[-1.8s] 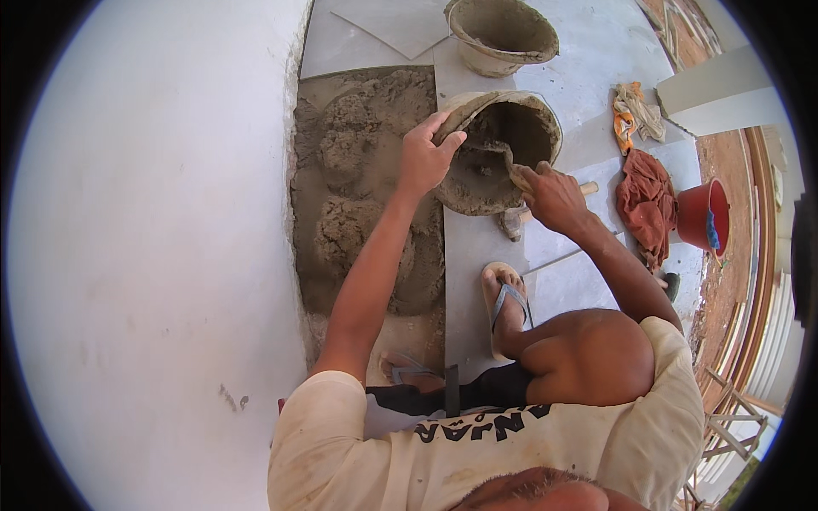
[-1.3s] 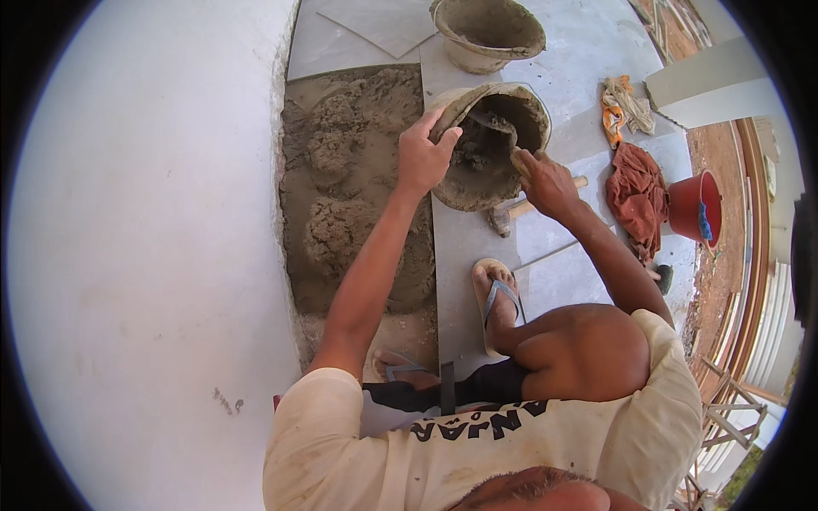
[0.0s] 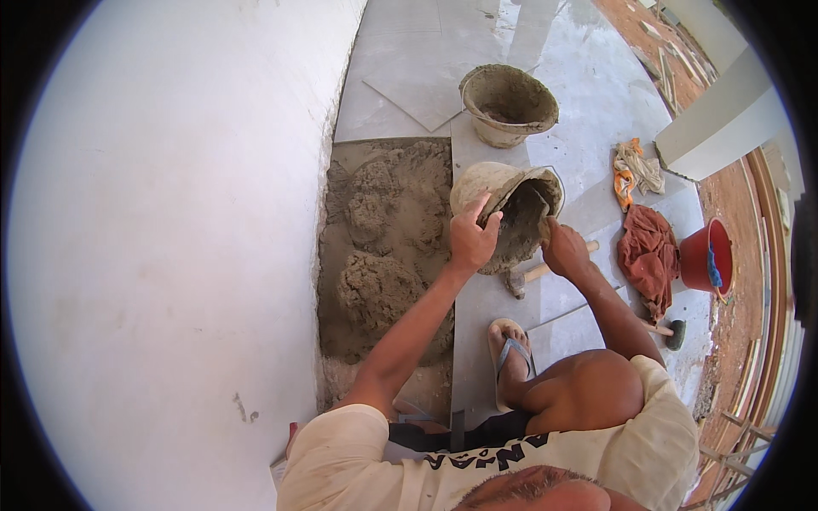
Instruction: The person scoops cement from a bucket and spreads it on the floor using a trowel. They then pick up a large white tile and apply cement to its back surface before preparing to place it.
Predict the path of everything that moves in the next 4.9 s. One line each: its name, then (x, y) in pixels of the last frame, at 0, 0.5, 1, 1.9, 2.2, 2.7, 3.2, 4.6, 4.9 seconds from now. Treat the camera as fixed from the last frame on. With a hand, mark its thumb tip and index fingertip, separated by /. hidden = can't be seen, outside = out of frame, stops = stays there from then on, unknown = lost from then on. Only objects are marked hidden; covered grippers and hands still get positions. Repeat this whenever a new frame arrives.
cement-stained bucket: (506, 215) (502, 217) (508, 186) (511, 75) (511, 91) stops
wooden-handled trowel: (544, 215) (531, 248) (505, 225) (605, 158) (569, 184) (451, 185) (481, 203) (436, 268) (456, 181)
left hand: (497, 213)/(489, 191) (491, 220)/(486, 193) (472, 186)/(467, 165) (470, 55)/(456, 55) (422, 115)/(411, 119) (340, 302)/(338, 285) (339, 444)/(327, 409) (420, 382)/(413, 350) (418, 360)/(409, 334)
right hand: (543, 242)/(548, 223) (540, 254)/(535, 250) (523, 237)/(513, 231) (625, 188)/(612, 174) (589, 213)/(578, 198) (470, 213)/(472, 192) (490, 231)/(496, 215) (454, 278)/(445, 274) (460, 213)/(467, 194)

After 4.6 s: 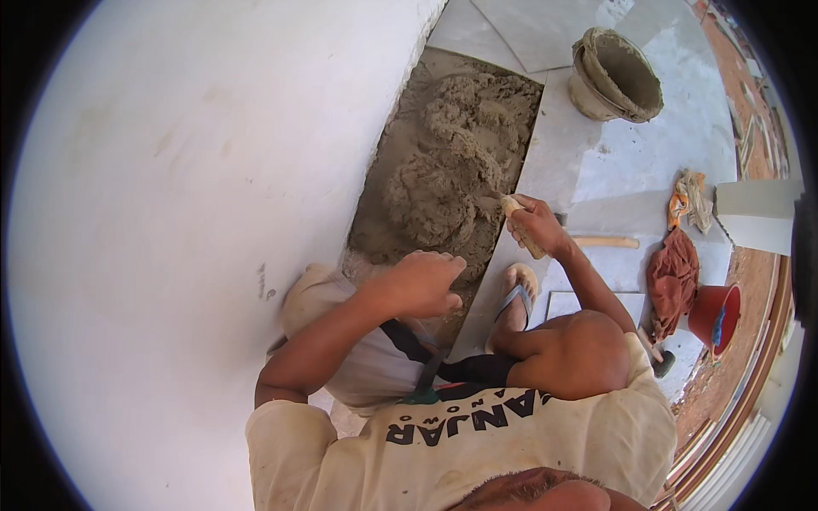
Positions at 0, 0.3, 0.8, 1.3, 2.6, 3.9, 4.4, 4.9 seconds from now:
wooden-handled trowel: (500, 197) (541, 126) (526, 127) (532, 111) (519, 115) (540, 109) (547, 122) (531, 116)
left hand: (456, 301)/(458, 268) (457, 279)/(456, 250) (451, 271)/(448, 246) (451, 263)/(448, 235) (456, 242)/(450, 212) (448, 235)/(440, 205) stops
right hand: (514, 213)/(504, 206) (534, 156)/(547, 142) (543, 149)/(551, 139) (541, 130)/(552, 127) (515, 118)/(512, 129) (536, 125)/(536, 129) (545, 120)/(541, 128) (530, 116)/(528, 125)

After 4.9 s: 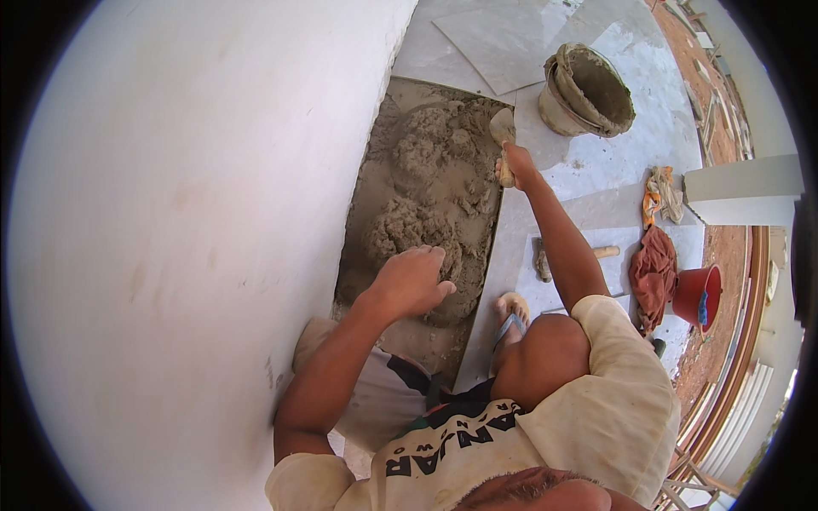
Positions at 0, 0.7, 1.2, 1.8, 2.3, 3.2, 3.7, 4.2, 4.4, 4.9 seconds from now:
wooden-handled trowel: (504, 141) (488, 157) (499, 137) (491, 131) (475, 129) (464, 125) (479, 156) (490, 121) (485, 121) (494, 120)
left hand: (449, 287)/(435, 257) (448, 288)/(435, 255) (447, 287)/(433, 254) (444, 282)/(429, 259) (451, 289)/(439, 258) (440, 280)/(424, 250) (444, 277)/(429, 250) (439, 278)/(424, 250) stops
right hand: (503, 141)/(501, 149) (482, 165)/(475, 174) (496, 140)/(492, 149) (488, 131)/(482, 139) (469, 133)/(466, 141) (474, 138)/(486, 130) (505, 166)/(511, 153) (508, 135)/(515, 127) (501, 130)/(511, 124) (504, 132)/(519, 139)

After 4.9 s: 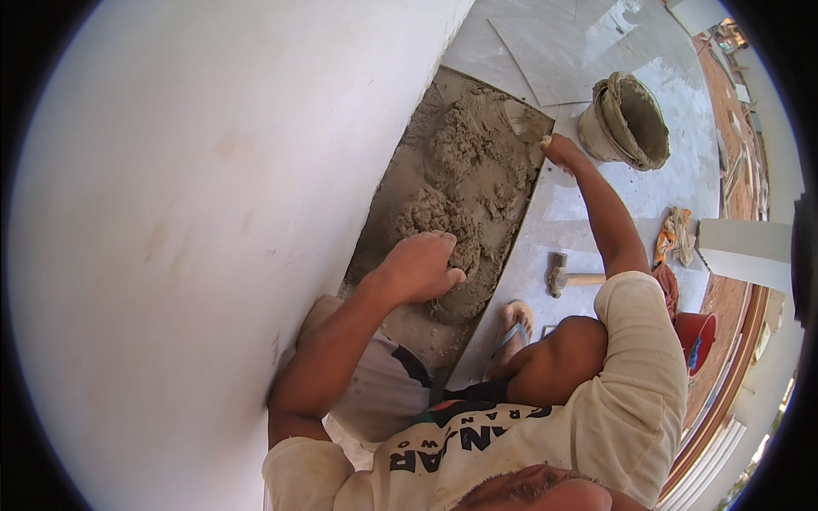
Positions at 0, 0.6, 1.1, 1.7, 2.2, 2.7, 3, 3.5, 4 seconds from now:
wooden-handled trowel: (534, 130) (547, 143) (511, 133) (471, 157) (473, 126) (456, 148) (442, 176) (461, 117) (491, 115)
right hand: (542, 144)/(554, 154) (552, 151)/(555, 167) (510, 137)/(503, 147) (500, 182)/(507, 174) (484, 148)/(491, 137) (464, 154)/(474, 167) (458, 181)/(470, 180) (482, 126)/(491, 118) (494, 133)/(503, 124)

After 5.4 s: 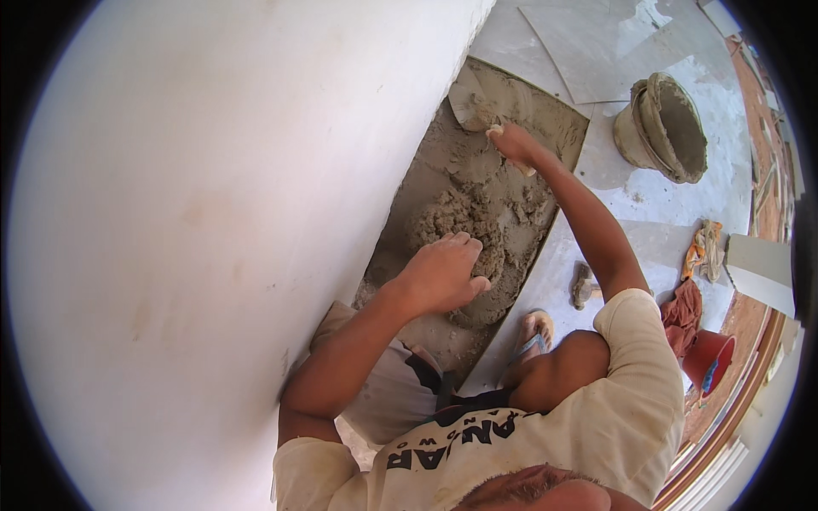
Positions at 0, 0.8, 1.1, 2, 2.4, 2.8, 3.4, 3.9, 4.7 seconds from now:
wooden-handled trowel: (482, 119) (470, 165) (496, 118) (513, 209) (516, 243) (537, 151) (515, 100) (481, 143) (509, 96)
right hand: (489, 130)/(500, 139) (483, 176)/(497, 185) (516, 134)/(526, 126) (546, 222)/(548, 206) (546, 250)/(544, 231) (560, 174)/(564, 160) (526, 115)/(531, 118) (508, 151)/(515, 148) (517, 106)/(526, 103)

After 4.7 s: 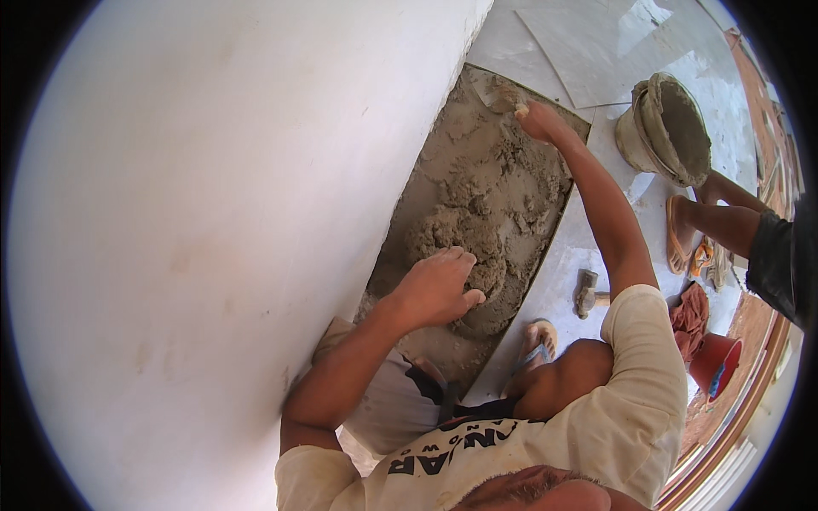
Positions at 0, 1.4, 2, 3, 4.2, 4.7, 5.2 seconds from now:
wooden-handled trowel: (509, 102) (523, 115) (528, 127) (549, 133) (497, 122) (522, 114) (555, 132)
right hand: (516, 112)/(527, 108) (525, 127)/(537, 122) (536, 145)/(547, 144) (556, 151)/(568, 150) (506, 139)/(518, 133) (526, 125)/(535, 125) (561, 146)/(572, 147)

